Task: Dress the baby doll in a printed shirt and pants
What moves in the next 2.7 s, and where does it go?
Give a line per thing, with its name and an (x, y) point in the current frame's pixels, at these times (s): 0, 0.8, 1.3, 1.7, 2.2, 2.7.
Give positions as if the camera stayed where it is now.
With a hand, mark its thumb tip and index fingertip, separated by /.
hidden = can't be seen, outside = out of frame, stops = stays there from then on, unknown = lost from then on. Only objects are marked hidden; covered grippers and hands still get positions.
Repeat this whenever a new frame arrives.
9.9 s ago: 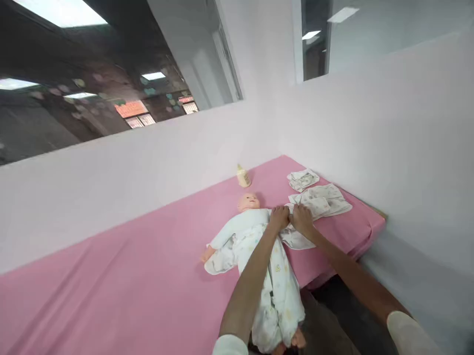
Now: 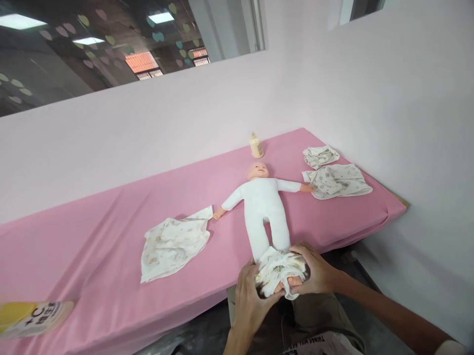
white baby pants with yellow print: (281, 271) (287, 312) (278, 327) (245, 331) (244, 229) (240, 297)
left hand: (276, 289)/(258, 265) (265, 339)/(265, 291) (233, 305)/(244, 282) (197, 237)/(193, 224) (224, 158)/(210, 185) (245, 198)/(258, 183)
right hand: (294, 294)/(286, 251) (313, 327)/(290, 274) (334, 323)/(296, 277) (297, 202)/(295, 201) (266, 152)/(270, 157) (255, 191)/(244, 165)

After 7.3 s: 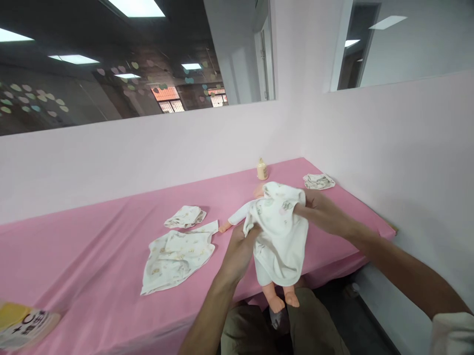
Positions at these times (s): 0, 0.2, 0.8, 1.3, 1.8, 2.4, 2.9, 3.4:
white baby shirt with gray-green print: (280, 229) (288, 222) (274, 216) (270, 214) (264, 213) (282, 236) (277, 253) (240, 287)
left hand: (265, 222)/(269, 217) (266, 239)/(265, 223) (244, 191)/(252, 181) (214, 169)/(216, 174) (257, 159)/(253, 175) (273, 222)/(256, 206) (213, 251)/(223, 240) (185, 251)/(191, 248)
right hand: (290, 208)/(294, 212) (309, 180)/(308, 176) (285, 186)/(268, 172) (305, 168)/(301, 173) (259, 244)/(248, 248) (260, 188)/(261, 194) (283, 219)/(294, 224) (261, 227)/(265, 231)

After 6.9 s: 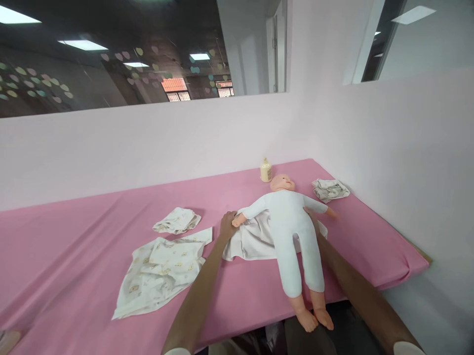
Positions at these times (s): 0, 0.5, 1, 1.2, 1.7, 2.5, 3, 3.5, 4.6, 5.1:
baby doll with white cloth body: (290, 219) (290, 219) (290, 219) (291, 226) (293, 224) (289, 228) (293, 225) (286, 226) (282, 234) (281, 234)
white baby shirt with gray-green print: (258, 239) (255, 236) (251, 239) (250, 243) (243, 247) (252, 226) (258, 224) (257, 220) hidden hidden
left hand: (239, 222)/(238, 215) (237, 221)/(236, 222) (233, 219)/(231, 223) (232, 222)/(230, 222) (229, 219)/(231, 216) (263, 239)/(269, 228) (280, 223)/(283, 217) (310, 216)/(315, 206) (320, 217)/(323, 208) (318, 211)/(312, 208)

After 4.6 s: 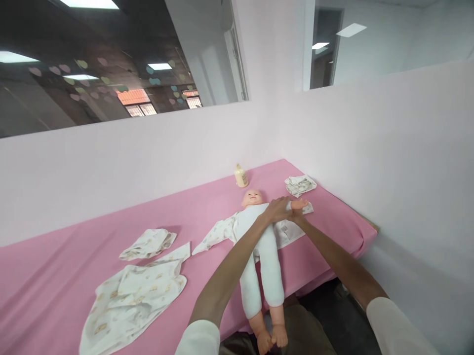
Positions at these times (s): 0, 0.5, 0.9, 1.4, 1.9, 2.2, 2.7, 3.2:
white baby shirt with gray-green print: hidden hidden (290, 222) (287, 220) (272, 220) (271, 221) (256, 223) (259, 231)
left hand: (291, 212)/(293, 203) (289, 206)/(284, 205) (289, 215)/(286, 211) (281, 211)/(280, 207) (235, 233)/(237, 232) (234, 237)/(236, 238) (256, 240)/(258, 239) (251, 218)/(250, 218)

